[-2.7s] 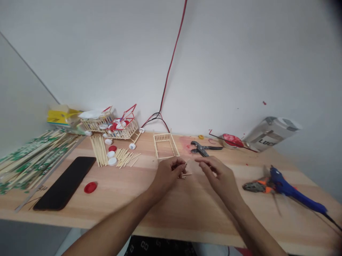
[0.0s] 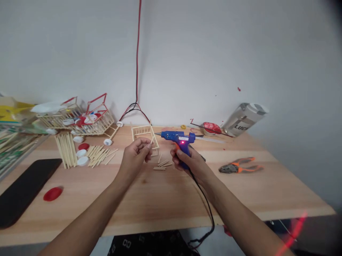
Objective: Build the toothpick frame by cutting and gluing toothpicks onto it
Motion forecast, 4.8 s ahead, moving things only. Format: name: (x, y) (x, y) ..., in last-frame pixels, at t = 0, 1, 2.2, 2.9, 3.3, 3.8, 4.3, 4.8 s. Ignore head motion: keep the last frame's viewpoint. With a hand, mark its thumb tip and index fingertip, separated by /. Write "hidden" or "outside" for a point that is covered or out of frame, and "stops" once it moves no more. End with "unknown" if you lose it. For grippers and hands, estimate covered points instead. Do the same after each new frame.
blue hot glue gun: (181, 140) (182, 144) (180, 146) stops
right hand: (177, 150)/(175, 150) (176, 152)/(177, 155) (176, 155)/(180, 160) (176, 155)/(181, 162) stops

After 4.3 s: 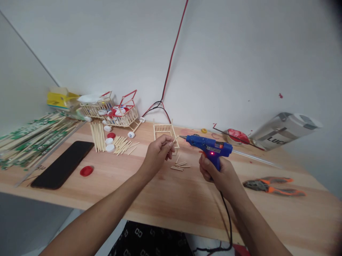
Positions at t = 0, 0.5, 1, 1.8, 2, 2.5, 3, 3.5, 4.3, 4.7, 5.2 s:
blue hot glue gun: (211, 149) (210, 149) (212, 149) (214, 150) (220, 148) (217, 147) (214, 148) stops
right hand: (200, 157)/(204, 165) (199, 158)/(202, 165) (201, 157)/(203, 164) (203, 158)/(205, 166) (207, 157)/(206, 163) (206, 155)/(204, 156) (203, 157)/(202, 165) (202, 158)/(204, 166) stops

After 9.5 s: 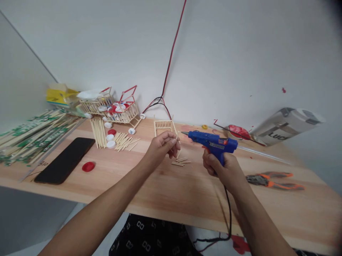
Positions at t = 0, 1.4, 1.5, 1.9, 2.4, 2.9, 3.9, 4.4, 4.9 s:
blue hot glue gun: (215, 144) (287, 167) (288, 170) (280, 174) (281, 174) (283, 175) (290, 181) stops
short toothpick piece: (177, 137) (169, 128) (170, 127) (175, 131) (179, 136) (180, 139) (183, 145) (180, 140) (182, 140)
left hand: (179, 139)/(177, 142) (172, 132)/(170, 131) (173, 133)/(170, 131) (178, 137)/(174, 136) (181, 142)/(178, 143) (182, 144)/(178, 143) (184, 149)/(181, 150) (181, 144)/(178, 144) (177, 142)/(176, 140)
right hand: (205, 153)/(207, 162) (282, 176)/(284, 166) (287, 179)/(287, 169) (287, 184)/(284, 174) (296, 190)/(296, 177) (303, 192)/(299, 191) (192, 150)/(187, 149) (183, 143)/(180, 140) (184, 141)/(183, 141)

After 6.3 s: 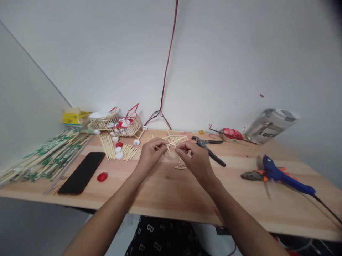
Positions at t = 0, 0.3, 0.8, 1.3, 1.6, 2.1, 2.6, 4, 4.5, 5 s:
short toothpick piece: (175, 147) (171, 148) (169, 149) stops

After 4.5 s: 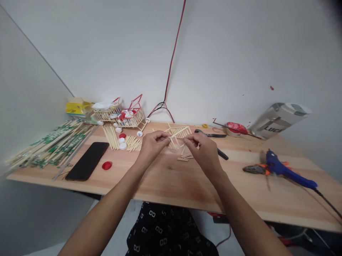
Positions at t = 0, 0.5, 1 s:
right hand: (185, 140)/(184, 142) (178, 143)/(178, 144) (178, 142)/(179, 146)

